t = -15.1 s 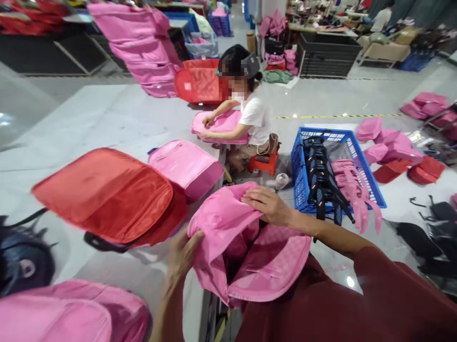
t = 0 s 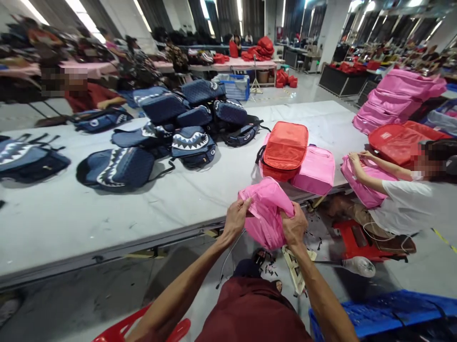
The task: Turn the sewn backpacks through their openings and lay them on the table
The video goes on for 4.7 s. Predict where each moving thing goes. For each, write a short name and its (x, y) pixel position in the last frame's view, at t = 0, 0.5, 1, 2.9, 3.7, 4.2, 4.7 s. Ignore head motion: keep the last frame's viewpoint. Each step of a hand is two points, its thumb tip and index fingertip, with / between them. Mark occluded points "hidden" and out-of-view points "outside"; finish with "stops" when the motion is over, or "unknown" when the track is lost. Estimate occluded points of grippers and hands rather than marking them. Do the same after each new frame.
pink backpack: (267, 213) (265, 207) (262, 197) (288, 235) (364, 264) (353, 259) (352, 260)
right hand: (281, 207)/(287, 204) (283, 203)/(287, 197) (277, 190)/(285, 188) (328, 272)/(328, 259) (400, 276)/(405, 301) (376, 246)/(375, 263) (412, 302)/(382, 297)

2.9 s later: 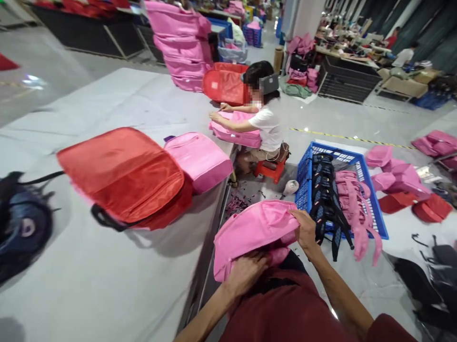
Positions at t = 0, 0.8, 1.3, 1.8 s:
pink backpack: (253, 237) (294, 186) (289, 190) (289, 191)
left hand: (262, 266)/(269, 260) (288, 170)/(288, 174) (289, 171)/(287, 182) (295, 166)/(282, 177)
right hand: (293, 219)/(286, 212) (305, 171)/(314, 178) (286, 168)/(293, 176) (315, 175)/(308, 186)

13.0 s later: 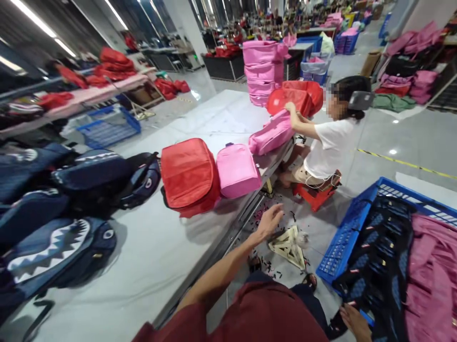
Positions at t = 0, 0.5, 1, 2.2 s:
red-lined inside-out backpack: (189, 176) (166, 182) (159, 227) (133, 299)
left hand: (282, 211)/(283, 205) (178, 203)/(180, 194) (166, 259)/(178, 249) outside
right hand: (345, 305)/(345, 307) (265, 266)/(269, 266) (231, 250)/(242, 228) (248, 215)/(256, 213)

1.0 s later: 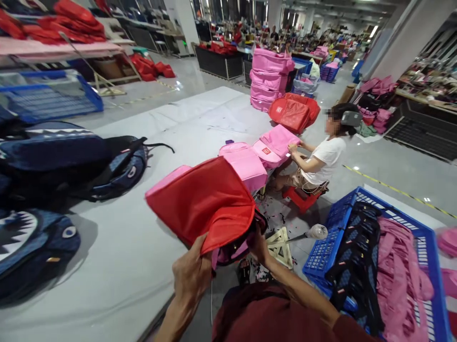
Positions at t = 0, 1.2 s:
red-lined inside-out backpack: (207, 209) (230, 262)
left hand: (205, 243)/(210, 235) (238, 335)/outside
right hand: (246, 243)/(254, 223) (279, 206)/(281, 205)

